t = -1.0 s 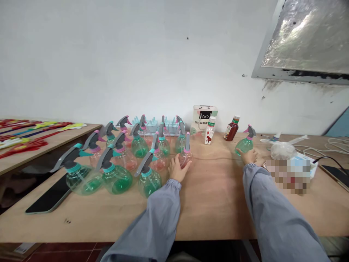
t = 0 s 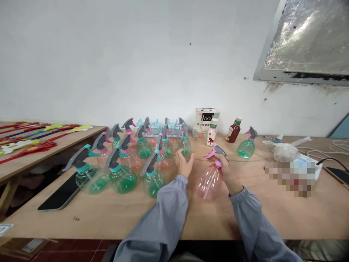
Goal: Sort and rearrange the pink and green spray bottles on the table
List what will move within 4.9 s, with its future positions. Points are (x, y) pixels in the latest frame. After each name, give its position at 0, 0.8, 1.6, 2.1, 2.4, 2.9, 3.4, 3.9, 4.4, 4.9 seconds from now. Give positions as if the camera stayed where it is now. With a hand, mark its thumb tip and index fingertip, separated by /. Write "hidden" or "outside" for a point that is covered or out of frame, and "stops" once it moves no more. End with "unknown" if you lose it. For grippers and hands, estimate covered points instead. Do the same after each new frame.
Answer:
pink spray bottle: (210, 180) (208, 189) (222, 178) (267, 177) (264, 169) (260, 158) (254, 155) stops
green spray bottle with teal collar: (185, 146) (186, 147) (186, 156) (187, 155) (187, 155) (186, 155) (187, 155) (203, 169) (216, 183) (212, 195)
left hand: (191, 155)/(185, 150) (189, 153)/(181, 145) (188, 162)/(179, 152) (188, 162)/(179, 152) (189, 162)/(180, 152) (188, 162)/(180, 152) (189, 163)/(180, 152) (207, 178)/(196, 167) (195, 142)/(185, 136) (188, 136)/(181, 131)
right hand: (213, 152)/(210, 154) (212, 154)/(211, 161) (228, 157)/(225, 154) (271, 157)/(271, 156) unknown

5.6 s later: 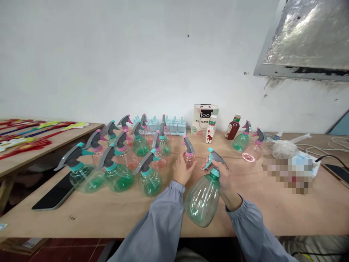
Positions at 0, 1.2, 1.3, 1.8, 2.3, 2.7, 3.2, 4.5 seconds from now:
green spray bottle with teal collar: (203, 196) (275, 178) (277, 178) (268, 163) stops
pink spray bottle: (189, 159) (189, 159) (189, 159) (189, 159) (190, 159) (201, 173) (202, 182) (198, 190)
green spray bottle with teal collar: (151, 180) (151, 180) (151, 180) (151, 180) (151, 180) (151, 180) (151, 180) (162, 181)
left hand: (194, 162)/(186, 152) (194, 163)/(186, 152) (194, 163)/(186, 152) (194, 163)/(185, 152) (195, 164)/(186, 153) (205, 181)/(199, 163) (154, 186)/(145, 175) (168, 183)/(157, 171)

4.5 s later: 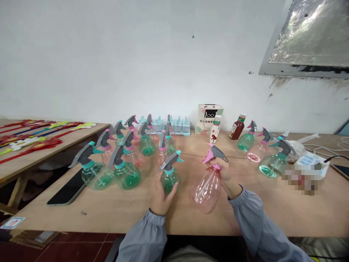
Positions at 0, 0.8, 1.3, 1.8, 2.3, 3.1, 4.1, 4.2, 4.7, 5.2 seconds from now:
pink spray bottle: (206, 188) hidden hidden (299, 182) stops
green spray bottle with teal collar: (170, 179) (170, 179) (170, 180) (175, 180) (193, 181) (195, 183) (207, 171) (215, 163) (226, 157) (232, 140)
left hand: (174, 182)/(164, 169) (174, 182)/(163, 169) (174, 182)/(163, 169) (179, 185)/(168, 170) (190, 190)/(181, 171) (171, 158)/(163, 151) (173, 160)/(166, 154) stops

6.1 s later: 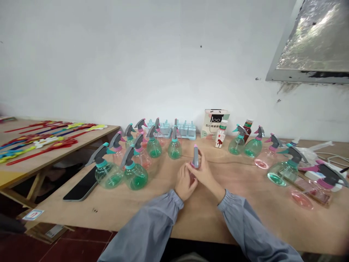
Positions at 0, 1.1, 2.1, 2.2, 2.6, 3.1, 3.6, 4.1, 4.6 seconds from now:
pink spray bottle: (194, 172) hidden (222, 177) (232, 176) (248, 162) (246, 155) stops
green spray bottle with teal collar: (174, 148) (176, 158) (177, 159) (178, 159) (178, 160) (178, 161) (190, 170) (202, 179) (203, 185)

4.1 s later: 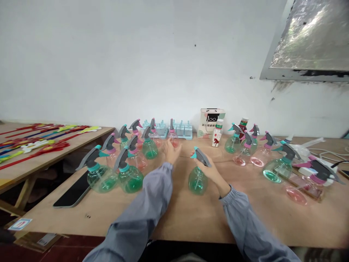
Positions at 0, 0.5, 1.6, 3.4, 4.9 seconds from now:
green spray bottle with teal collar: (198, 179) (200, 186) (198, 185) (258, 171) (258, 171)
pink spray bottle: (172, 138) (174, 139) (176, 167) (181, 171) (195, 180)
green spray bottle with teal collar: (130, 178) (130, 178) (130, 178) (130, 178) (170, 170)
left hand: (180, 145)/(172, 138) (179, 140)/(173, 136) (182, 167)/(175, 163) (181, 168)/(180, 160) (174, 167)/(166, 161)
right hand: (194, 158)/(192, 154) (201, 161)/(196, 158) (206, 150)/(203, 153) (277, 160)/(277, 158) (202, 158)/(199, 159)

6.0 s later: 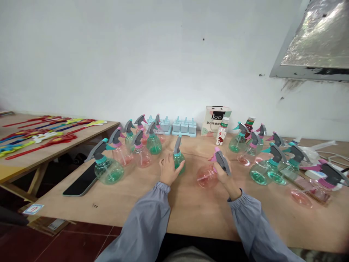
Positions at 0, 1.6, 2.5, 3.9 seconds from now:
pink spray bottle: (209, 174) (285, 193) stops
green spray bottle with teal collar: (178, 162) (187, 168) (197, 176) (211, 169)
pink spray bottle: (142, 156) (142, 156) (148, 154) (173, 163)
left hand: (182, 160)/(174, 155) (186, 165)/(184, 157) (156, 153)/(145, 148) (180, 164)/(171, 157)
right hand: (213, 161)/(211, 160) (221, 171)/(220, 165) (203, 151)/(200, 156) (212, 146)/(210, 146)

